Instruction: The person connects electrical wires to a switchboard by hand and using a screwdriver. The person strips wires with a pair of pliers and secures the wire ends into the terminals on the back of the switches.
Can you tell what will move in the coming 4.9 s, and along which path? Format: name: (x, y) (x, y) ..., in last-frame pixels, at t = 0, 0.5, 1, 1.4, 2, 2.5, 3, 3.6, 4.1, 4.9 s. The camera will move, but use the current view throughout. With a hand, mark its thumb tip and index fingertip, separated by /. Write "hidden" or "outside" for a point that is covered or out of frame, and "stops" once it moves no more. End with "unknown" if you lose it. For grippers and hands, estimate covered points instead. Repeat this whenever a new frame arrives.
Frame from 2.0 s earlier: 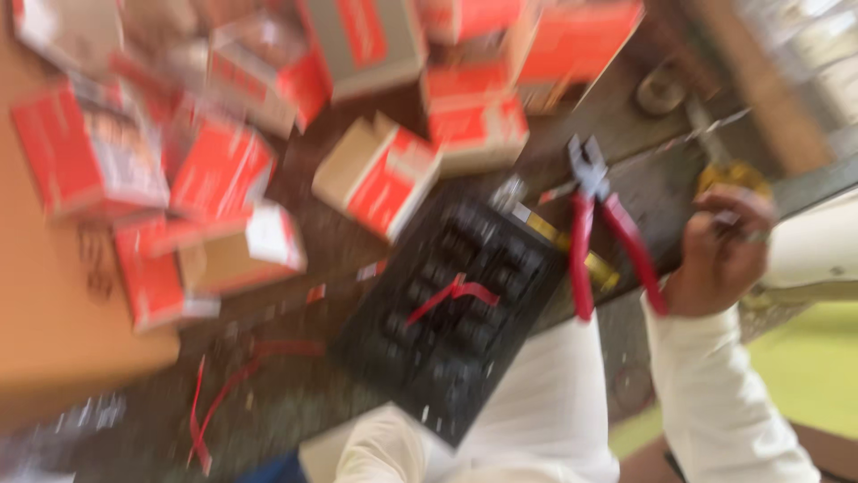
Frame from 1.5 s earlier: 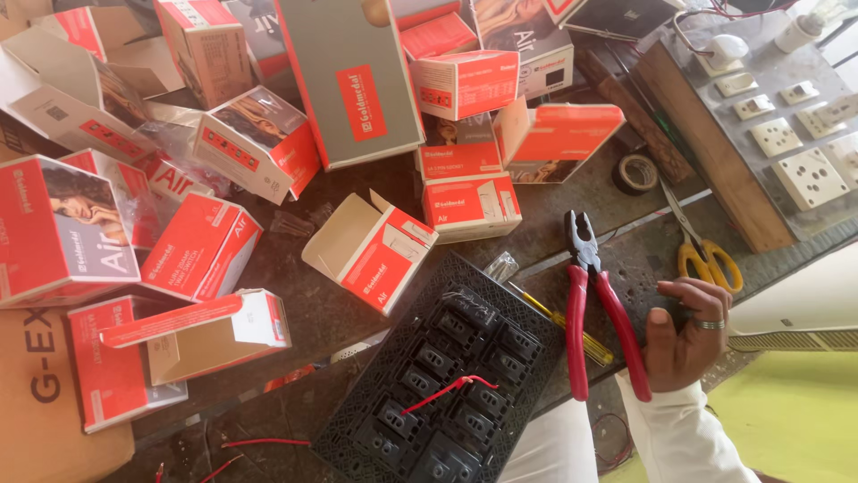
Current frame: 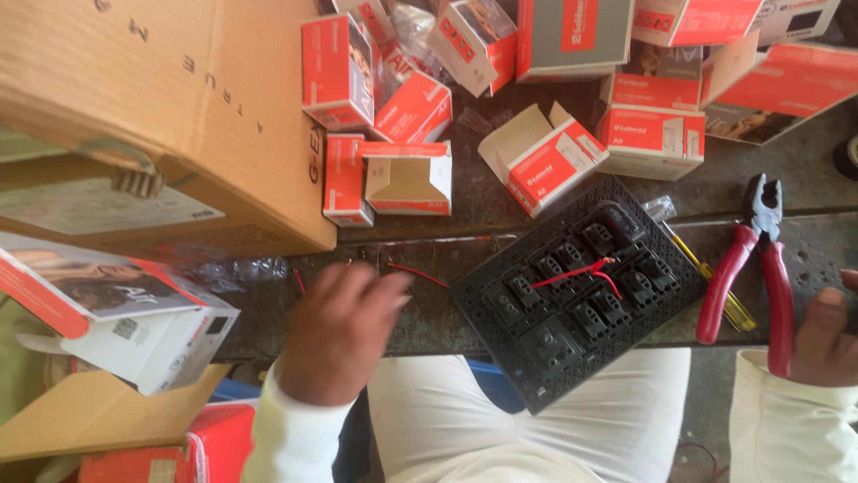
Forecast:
yellow screwdriver: (713, 282) (713, 282) (713, 282) (713, 282) (713, 282) (713, 282) (713, 282) (713, 282) (721, 280) (813, 310)
twisted red jumper wire: (585, 271) (585, 271) (585, 271) (588, 275) (533, 282) (533, 276) (551, 271) (561, 297) (534, 290) (527, 287)
pair of short red wires: hidden hidden (291, 311) (308, 308) stops
left hand: (393, 303)/(395, 281) (403, 271)/(398, 266) (296, 318)/(269, 313) (584, 310)/(565, 284) (537, 261)/(528, 256) (531, 250)/(531, 251) (556, 276)/(559, 267) (556, 292)/(562, 281) (536, 287)/(537, 281) (524, 287)/(523, 280)
right hand: (823, 301)/(834, 285) (816, 301)/(835, 287) (812, 297)/(834, 290) (840, 357)/outside (640, 320)/(645, 305) (632, 306)/(633, 292) (598, 295)/(592, 267) (628, 310)/(629, 293) (747, 318)/(755, 307) outside

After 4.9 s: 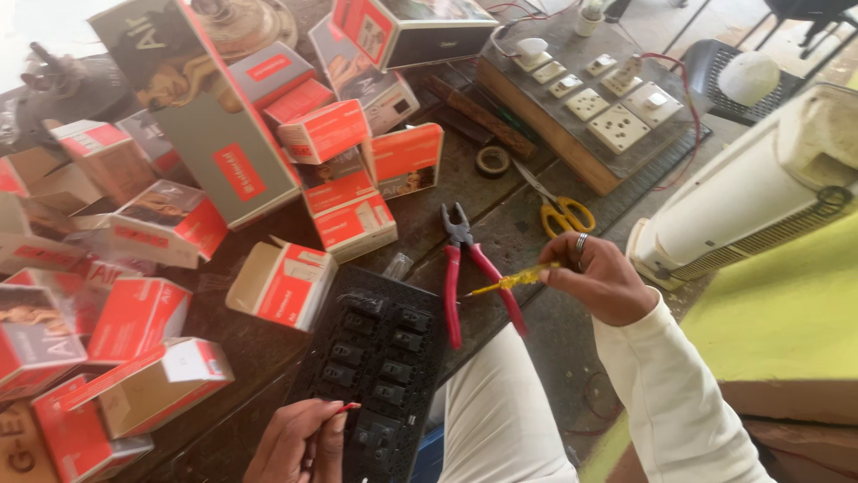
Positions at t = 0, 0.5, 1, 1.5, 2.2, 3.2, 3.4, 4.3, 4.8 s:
yellow screwdriver: (516, 279) (522, 268) (373, 387) (367, 383) (359, 379) (279, 394) (236, 389) (254, 387) (278, 397)
twisted red jumper wire: (349, 407) (318, 422) (378, 390) (399, 390) (399, 399) (392, 426) (403, 436) (408, 442) (413, 428)
left hand: (336, 418)/(331, 414) (315, 427)/(309, 425) (329, 424)/(319, 419) (342, 428)/(330, 419) (333, 427)/(321, 429) (335, 436)/(321, 433) (345, 436)/(329, 433) (348, 438)/(331, 435) (343, 434)/(326, 429)
right hand: (542, 276)/(540, 264) (533, 276)/(525, 248) (379, 391)/(379, 380) (360, 414)/(378, 403) (381, 388)/(366, 359) (353, 389)/(321, 374) (322, 410)/(296, 378) (351, 436)/(307, 403) (345, 423)/(343, 406)

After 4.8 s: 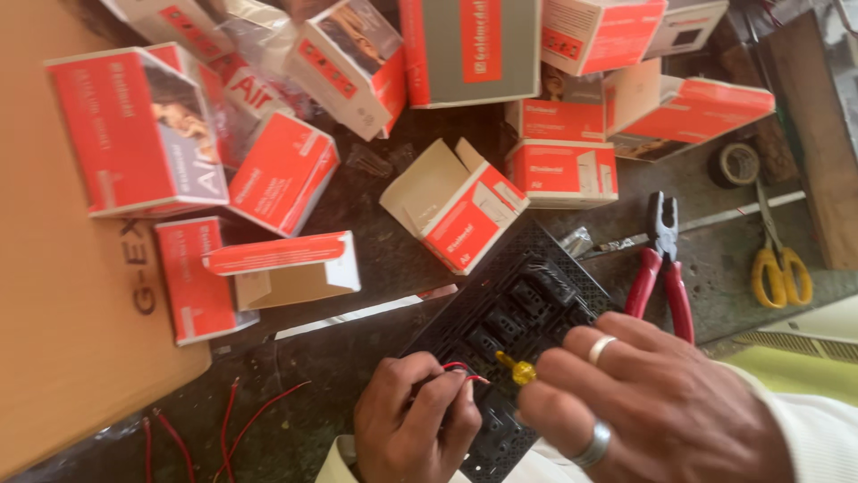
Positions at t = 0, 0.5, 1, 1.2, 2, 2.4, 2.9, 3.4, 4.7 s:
yellow screwdriver: (519, 369) (505, 359) (516, 369) (520, 372) (537, 395) (547, 407) hidden hidden (495, 335)
twisted red jumper wire: (461, 369) (460, 365) (452, 362) (453, 365) (461, 365) (470, 356) (474, 352) (465, 359) (456, 356)
left hand: (464, 383)/(457, 372) (456, 375)/(450, 367) (449, 374)/(444, 365) (447, 375)/(446, 368) (445, 370)/(443, 372) (461, 356)/(453, 348) (467, 350)/(467, 350) (459, 348)/(461, 352) (447, 358)/(452, 361)
right hand: (536, 416)/(546, 398) (544, 411)/(550, 390) (533, 399)/(538, 375) (523, 400)/(529, 369) (554, 417)/(545, 387) (569, 423)/(556, 397) (546, 383)/(574, 354) (544, 435)/(523, 386) (545, 397)/(518, 350)

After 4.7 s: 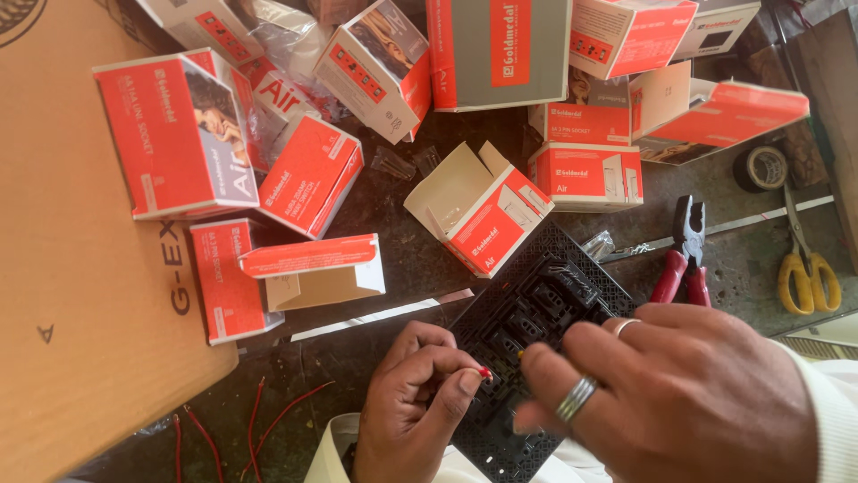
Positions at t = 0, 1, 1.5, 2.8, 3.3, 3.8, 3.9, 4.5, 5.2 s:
black switchboard panel: (526, 360) (526, 360) (526, 360) (526, 360) (526, 360) (526, 360) (526, 360) (526, 360) (487, 398)
yellow screwdriver: (523, 356) (540, 360) hidden hidden hidden hidden hidden hidden hidden
left hand: (472, 375)/(477, 378) (469, 378)/(472, 379) (473, 370)/(478, 371) (500, 372)/(489, 380) (515, 372)/(511, 329) (506, 383)/(485, 344) (505, 382)/(479, 346) (480, 370)/(468, 366) (460, 380)/(457, 359)
right hand: (574, 422)/(546, 372) (575, 430)/(548, 376) (570, 403)/(535, 339) (612, 427)/(598, 374) (572, 391)/(565, 329) (593, 432)/(586, 382) (586, 427)/(580, 379) (573, 431)/(556, 382) (524, 419)/(503, 372)

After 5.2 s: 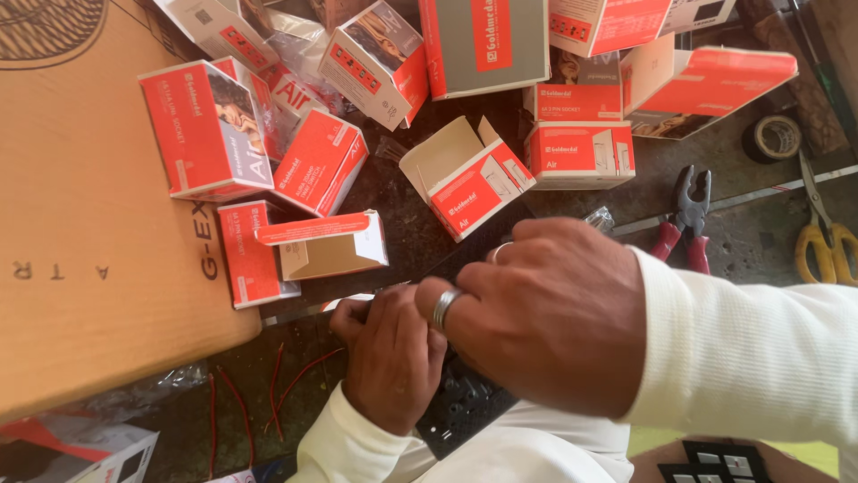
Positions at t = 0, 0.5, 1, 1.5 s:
yellow screwdriver: hidden (466, 370) (521, 359) (481, 320)
left hand: (435, 325)/(429, 304) (436, 349)/(429, 342) (439, 352)/(424, 348) (452, 364)/(432, 368)
right hand: (471, 342)/(456, 303) (484, 400)/(458, 368) (528, 382)/(499, 363) (482, 378)/(468, 337)

